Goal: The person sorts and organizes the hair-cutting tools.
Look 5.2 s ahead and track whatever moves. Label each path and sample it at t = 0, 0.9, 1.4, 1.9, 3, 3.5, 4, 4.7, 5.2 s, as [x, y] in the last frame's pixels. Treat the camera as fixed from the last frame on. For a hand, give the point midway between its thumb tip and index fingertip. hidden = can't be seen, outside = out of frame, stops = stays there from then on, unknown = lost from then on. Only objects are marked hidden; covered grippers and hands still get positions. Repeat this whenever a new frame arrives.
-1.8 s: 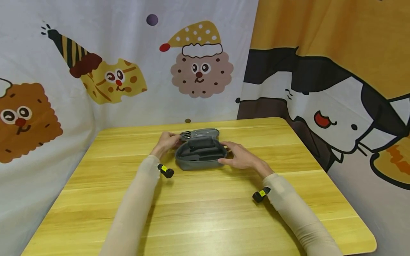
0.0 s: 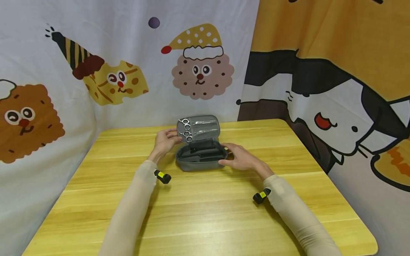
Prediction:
left hand: [180, 134] [181, 136] [181, 139] [182, 143] [182, 148] [181, 148] [182, 148] [195, 152] [196, 152]

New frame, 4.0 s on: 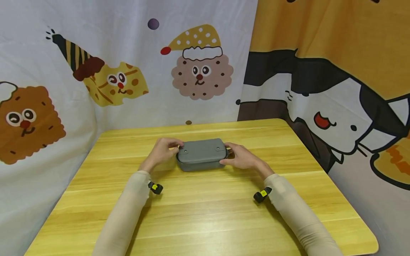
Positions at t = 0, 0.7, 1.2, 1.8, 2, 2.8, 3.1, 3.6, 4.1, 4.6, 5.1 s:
left hand: [182, 148] [195, 152] stops
right hand: [221, 153] [221, 153] [220, 153] [221, 153] [221, 154] [227, 143] [225, 137] [221, 136] [218, 139] stops

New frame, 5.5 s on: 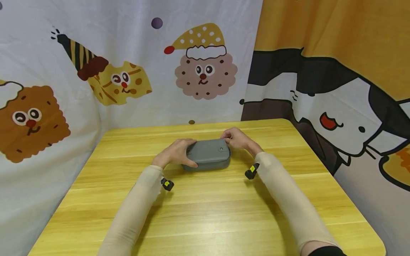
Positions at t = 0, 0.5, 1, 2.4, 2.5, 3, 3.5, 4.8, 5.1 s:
right hand: [224, 140] [228, 140] [232, 145] [228, 165] [226, 165] [213, 169] [210, 170] [212, 151] [214, 151]

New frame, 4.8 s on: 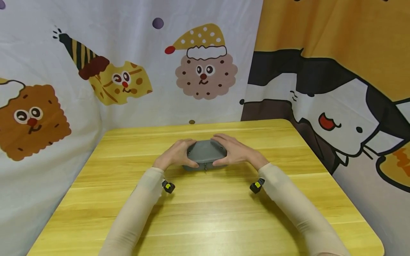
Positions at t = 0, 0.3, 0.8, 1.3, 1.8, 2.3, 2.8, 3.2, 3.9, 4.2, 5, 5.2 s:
left hand: [200, 153] [199, 153] [200, 153] [206, 151] [206, 171] [205, 171] [201, 172] [203, 169] [194, 171] [190, 171] [184, 171] [185, 172]

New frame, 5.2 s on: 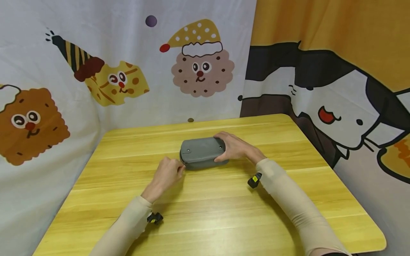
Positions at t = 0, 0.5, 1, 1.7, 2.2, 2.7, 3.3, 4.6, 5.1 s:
left hand: [183, 171] [180, 171] [179, 169] [184, 169] [179, 170] [175, 170] [174, 168] [177, 170] [172, 164]

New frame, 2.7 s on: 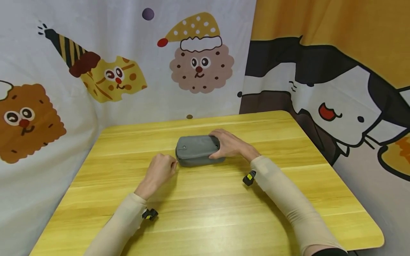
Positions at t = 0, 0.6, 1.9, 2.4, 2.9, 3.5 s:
left hand: [174, 168] [172, 166] [176, 168] [171, 162] [167, 155] [172, 142]

